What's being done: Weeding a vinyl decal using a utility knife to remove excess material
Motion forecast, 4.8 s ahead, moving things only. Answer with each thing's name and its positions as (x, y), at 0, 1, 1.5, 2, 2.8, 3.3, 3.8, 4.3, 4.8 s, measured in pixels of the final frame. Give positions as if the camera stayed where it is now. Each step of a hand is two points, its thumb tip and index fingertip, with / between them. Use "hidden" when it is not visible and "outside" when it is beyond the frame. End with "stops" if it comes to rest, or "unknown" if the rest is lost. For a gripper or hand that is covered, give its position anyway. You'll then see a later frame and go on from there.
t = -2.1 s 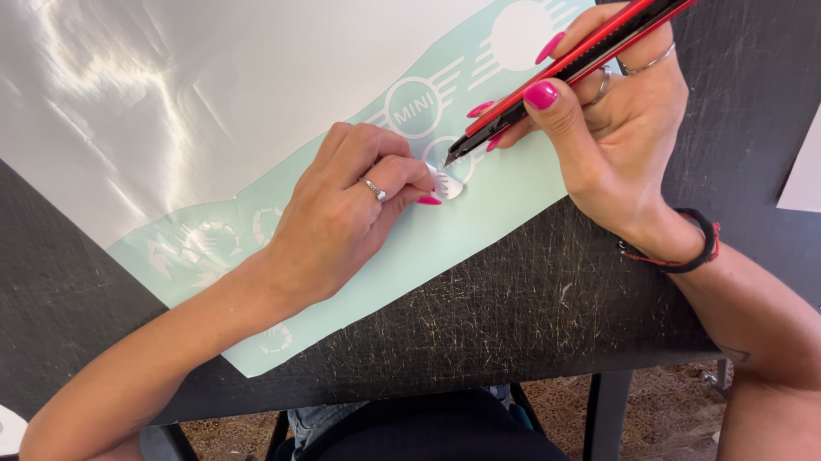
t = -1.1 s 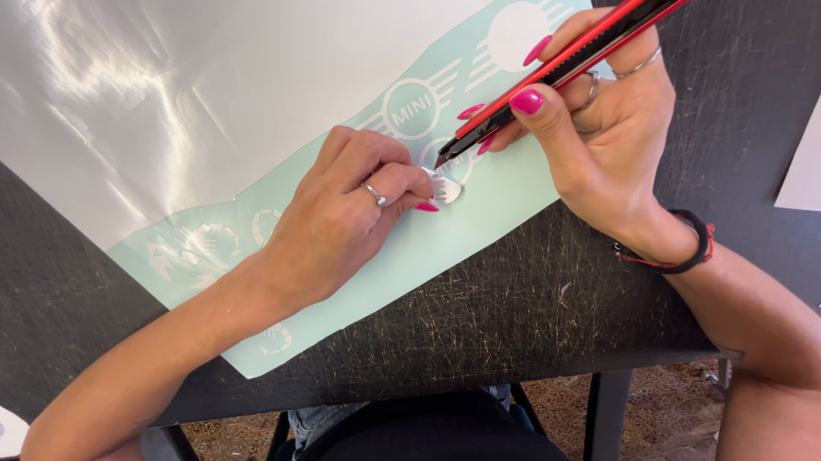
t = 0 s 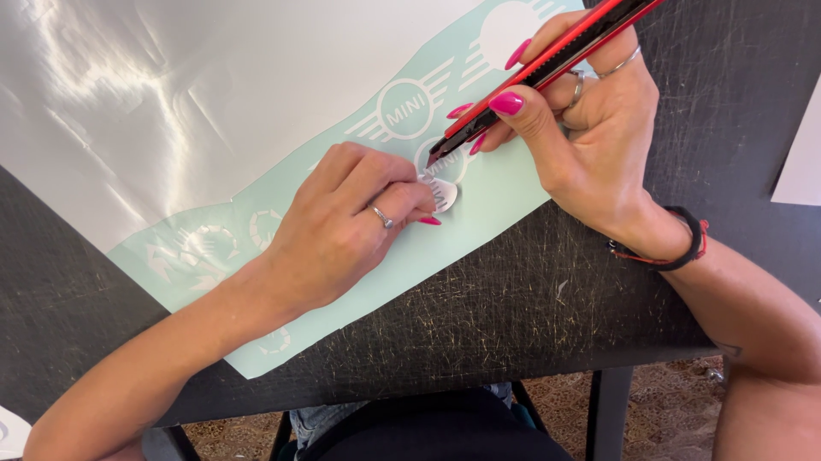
red and black utility knife: (549, 67) (549, 68) (575, 56) (545, 273) (502, 261) (552, 140) (347, 118) (351, 93) (352, 102)
round white vinyl cutout: (439, 195) (440, 202) (441, 198) (429, 211) (283, 228) hidden hidden hidden hidden
left hand: (422, 190)/(426, 196) (429, 195)/(427, 208) (430, 201)/(421, 200) (416, 206)/(410, 205) (204, 206)/(213, 220) unknown
right hand: (499, 89)/(543, 51) (501, 89)/(541, 53) (563, 47)/(583, 29) (489, 251)/(479, 203) (436, 237)/(428, 197) (611, 133)/(544, 80) (335, 107)/(348, 98) (320, 108)/(348, 85) (319, 113)/(349, 108)

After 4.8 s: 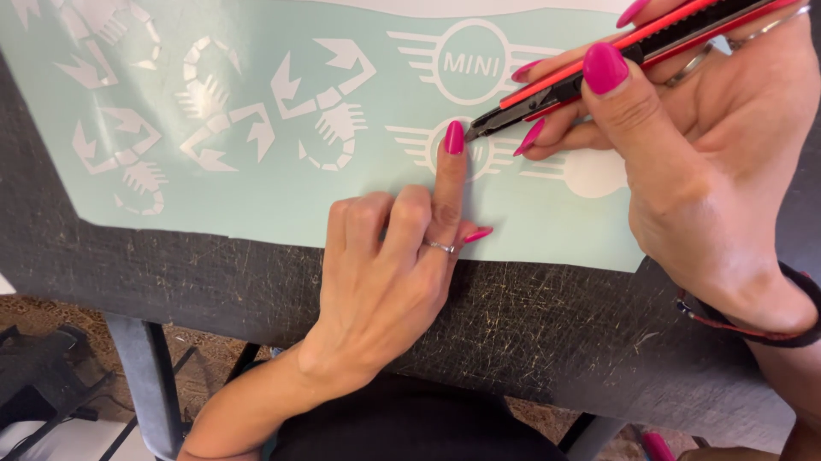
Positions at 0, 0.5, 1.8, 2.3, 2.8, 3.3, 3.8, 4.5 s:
red and black utility knife: (641, 49) (703, 40) (664, 98) (663, 83) (661, 73) (672, 74) (733, 55) (754, 50)
left hand: (467, 206)/(450, 146) (368, 259)/(364, 224) (397, 246)/(401, 212) (398, 249)/(400, 212) (399, 247)/(403, 213) (419, 244)/(423, 201) (453, 217)/(461, 157) (348, 241)/(319, 206)
right hand: (584, 44)/(616, 55) (639, 39)/(700, 23) (602, 90)/(657, 82) (615, 73)/(659, 70) (609, 72)/(644, 66) (604, 75)/(663, 58) (619, 77)/(678, 59) (678, 49)/(716, 50)

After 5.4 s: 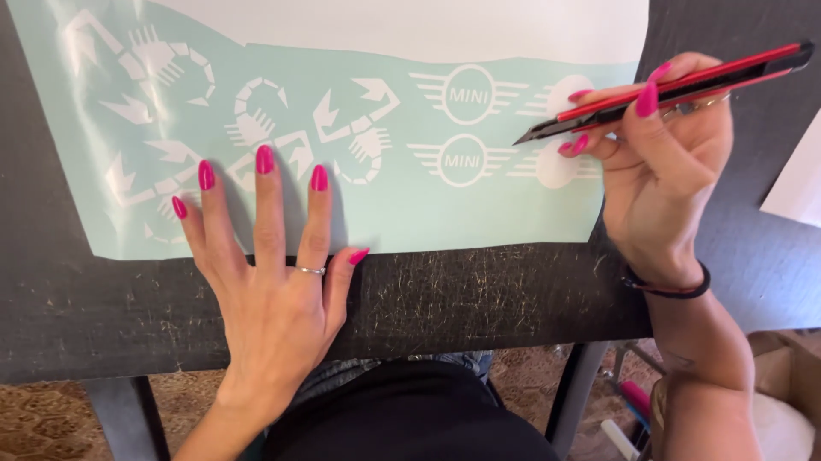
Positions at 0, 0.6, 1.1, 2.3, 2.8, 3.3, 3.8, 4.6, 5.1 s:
red and black utility knife: (667, 93) (649, 122) (649, 124) (697, 20) outside (788, 75) (737, 101) (751, 111) (743, 104)
mint and white vinyl decal sheet: (340, 83) (357, 109) (348, 49) (348, 49) (348, 49) (400, 42) (454, 60) (469, 53) (476, 50)
left hand: (363, 236)/(322, 174) (448, 223)/(485, 201) (448, 216)/(472, 191) (458, 222)/(464, 187) (464, 221)/(471, 180) (453, 207)/(484, 182) (590, 234)/(591, 108) (462, 178)/(543, 21) (578, 185)/(524, 4)
right hand: (632, 98)/(663, 83) (613, 118)/(637, 108) (606, 122)/(634, 111) (644, 22)/(679, 7) outside (812, 72)/(799, 70) (756, 93)/(741, 95) (734, 109)/(732, 99) (727, 104)/(723, 97)

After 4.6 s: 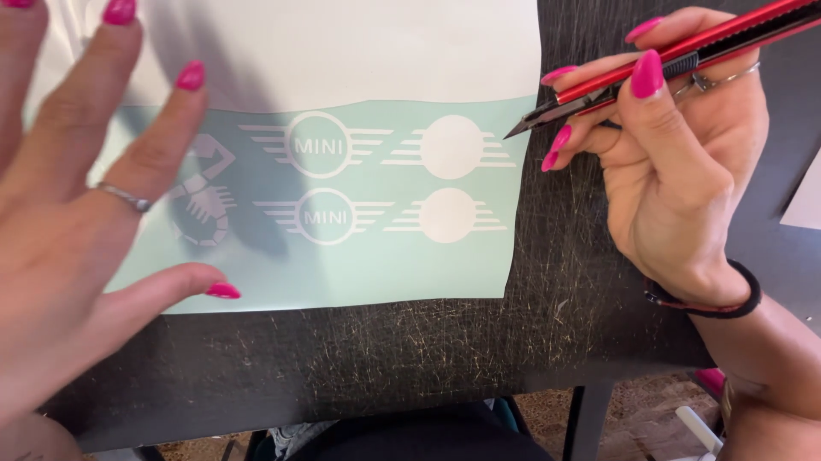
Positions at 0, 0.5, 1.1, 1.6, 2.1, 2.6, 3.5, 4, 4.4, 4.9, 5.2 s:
red and black utility knife: (680, 61) (665, 53) (551, 138) (427, 179) (253, 135) (249, 111) (306, 87) (372, 97) (215, 62) (209, 63) (209, 65)
mint and white vinyl decal sheet: (250, 102) (242, 101) (397, 142) (383, 136) (328, 106) (328, 106) (342, 104) (462, 184) (438, 148) (466, 136) (466, 136)
left hand: (229, 271)/(204, 74) (405, 242)/(194, 53) (278, 289)/(333, 137) (291, 303)/(135, 163) (232, 202)/(166, 180) (225, 199)/(168, 177) (186, 200)/(148, 194) (175, 233)/(177, 117) (108, 196)/(112, 176) (75, 207)/(132, 173) (92, 201)/(144, 171)
right hand: (643, 68)/(649, 47) (629, 63)/(634, 48) (524, 144)/(562, 110) (381, 198)/(408, 171) (212, 130)/(245, 103) (202, 119)/(253, 85) (257, 96)/(305, 70) (348, 99)/(362, 99) (167, 79)/(200, 49) (169, 75)/(211, 46) (169, 75)/(204, 46)

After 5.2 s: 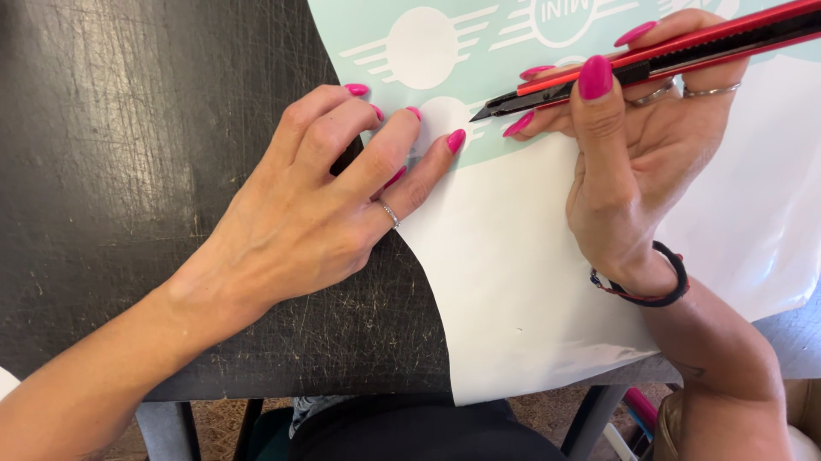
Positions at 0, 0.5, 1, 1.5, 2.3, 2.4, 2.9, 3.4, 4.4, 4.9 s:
red and black utility knife: (654, 61) (674, 56) (722, 51) (717, 62) (710, 63) (710, 64) (728, 67) (712, 59) (687, 66) (738, 66)
left hand: (389, 150)/(454, 132) (411, 149)/(459, 128) (382, 172)/(462, 139) (380, 179)/(458, 138) (390, 178)/(458, 133) (394, 179)/(458, 133) (441, 132)/(479, 102) (437, 167)/(438, 146) (445, 173)/(449, 146) (447, 146)/(448, 119)
right hand: (591, 59)/(644, 43) (596, 60)/(649, 45) (608, 66)/(669, 46) (608, 69)/(662, 49) (599, 70)/(650, 57) (597, 73)/(648, 60) (607, 78)/(657, 56) (597, 68)/(659, 48) (570, 80)/(615, 60) (637, 69)/(684, 53)

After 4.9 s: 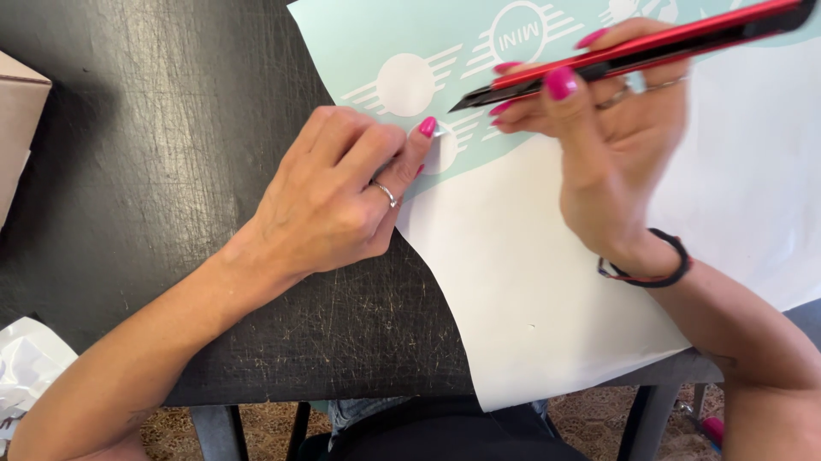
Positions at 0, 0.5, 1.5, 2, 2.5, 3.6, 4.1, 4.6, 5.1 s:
red and black utility knife: (635, 58) (522, 260) (522, 258) (525, 258) (627, 188) (606, 75) stops
round white vinyl cutout: (437, 143) (449, 155) (447, 157) (453, 163) (451, 164) (452, 164) (453, 173) (451, 177) (453, 167)
left hand: (423, 152)/(422, 130) (434, 173)/(435, 151) (424, 178)/(448, 146) (431, 183)/(455, 159) (438, 219)/(445, 166) (432, 214)/(442, 163) (428, 222)/(445, 177) (426, 223)/(441, 187) (427, 221)/(441, 169)
right hand: (557, 71)/(595, 55) (509, 265)/(497, 254) (493, 261)/(480, 239) (495, 264)/(486, 243) (558, 169)/(610, 109) (551, 89)/(593, 67) stops

